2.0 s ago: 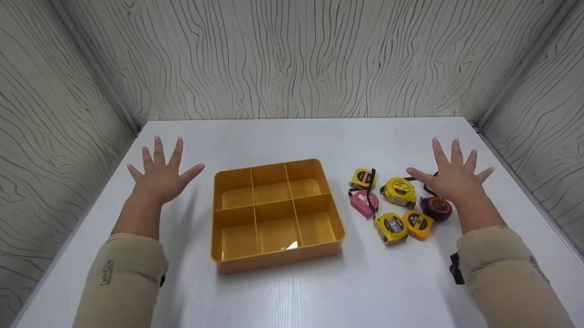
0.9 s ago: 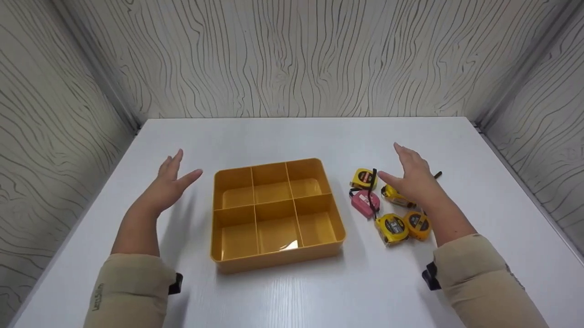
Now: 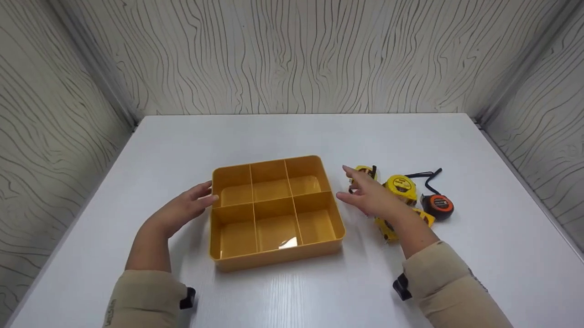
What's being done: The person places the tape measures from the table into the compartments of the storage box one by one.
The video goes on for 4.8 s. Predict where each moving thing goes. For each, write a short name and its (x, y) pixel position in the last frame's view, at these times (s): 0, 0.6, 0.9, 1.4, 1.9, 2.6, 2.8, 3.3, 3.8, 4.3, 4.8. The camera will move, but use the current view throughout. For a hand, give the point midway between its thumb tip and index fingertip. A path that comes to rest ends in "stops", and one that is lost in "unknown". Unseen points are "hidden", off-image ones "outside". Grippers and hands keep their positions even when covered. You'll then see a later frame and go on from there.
yellow six-compartment storage box: (275, 210) (275, 210) (275, 210) (279, 206) (287, 201) (292, 198) stops
left hand: (224, 197) (226, 202) (227, 202) (230, 200) (238, 194) (243, 193) (244, 198) stops
right hand: (346, 188) (334, 200) (333, 202) (336, 197) (342, 194) (346, 194) (346, 194) (348, 194) (349, 193) (355, 188) (375, 185)

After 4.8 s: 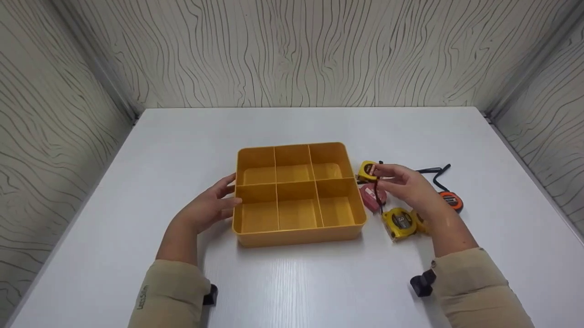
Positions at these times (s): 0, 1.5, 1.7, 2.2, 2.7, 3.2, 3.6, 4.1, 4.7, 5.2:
yellow tape measure with black 3m label: (400, 223) (400, 221) (400, 222) (402, 216) (406, 205) (410, 194) (411, 182) (412, 165) (404, 150) (392, 131)
right hand: (382, 181) (403, 228) (402, 228) (403, 223) (408, 212) (411, 200) (415, 189) (418, 172) (408, 156) (397, 138)

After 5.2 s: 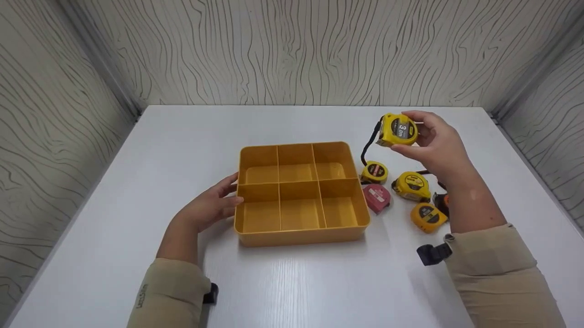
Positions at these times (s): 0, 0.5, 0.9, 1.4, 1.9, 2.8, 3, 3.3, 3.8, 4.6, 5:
yellow tape measure with black 3m label: (399, 131) (385, 119) (370, 125) (357, 138) (348, 147) (343, 159) (342, 161) (341, 162) (341, 162) (339, 166) (330, 172)
right hand: (402, 138) (389, 125) (374, 131) (362, 145) (353, 155) (348, 166) stops

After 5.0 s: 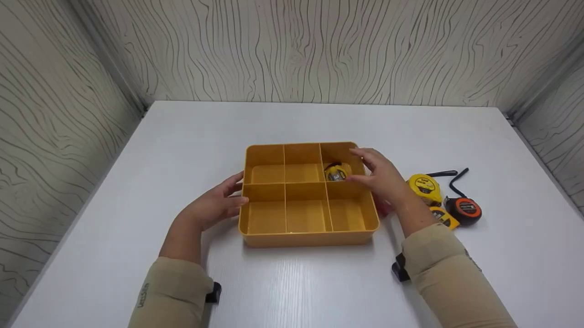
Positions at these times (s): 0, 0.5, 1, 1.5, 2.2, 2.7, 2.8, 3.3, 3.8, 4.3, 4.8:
large round yellow tape measure: (425, 188) (425, 188) (425, 188) (425, 188) (425, 188) (425, 188) (423, 189) (417, 188) (416, 186) (416, 184) (422, 172)
right hand: (355, 171) (356, 168) (379, 161) (408, 161) (430, 174) (427, 182) (427, 183) (416, 190) (416, 193) (418, 191) (427, 180)

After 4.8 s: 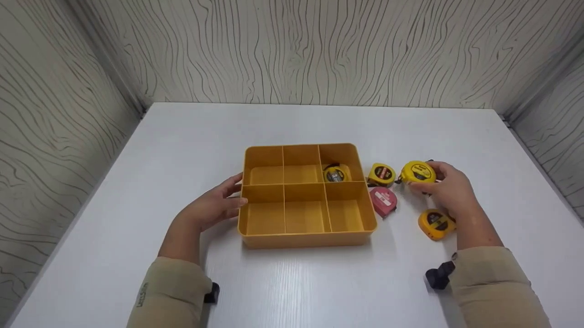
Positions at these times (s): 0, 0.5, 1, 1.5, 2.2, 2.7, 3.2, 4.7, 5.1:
large round yellow tape measure: (418, 174) (418, 163) (417, 155) (417, 147) (409, 131) (403, 126) (390, 137) (362, 181) (357, 190)
right hand: (424, 181) (425, 168) (424, 160) (423, 152) (414, 137) (409, 131) (395, 142) (365, 188) (362, 195)

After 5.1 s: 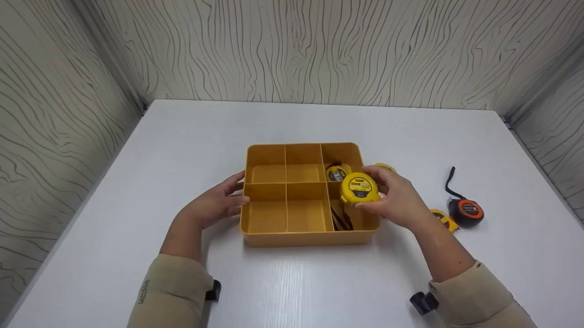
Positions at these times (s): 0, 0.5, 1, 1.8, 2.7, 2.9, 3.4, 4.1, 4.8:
large round yellow tape measure: (360, 190) (358, 196) (357, 199) (349, 206) (347, 217) stops
right hand: (363, 195) (361, 202) (360, 204) (352, 213) (365, 201) (371, 195) (387, 188) (389, 195) (387, 203)

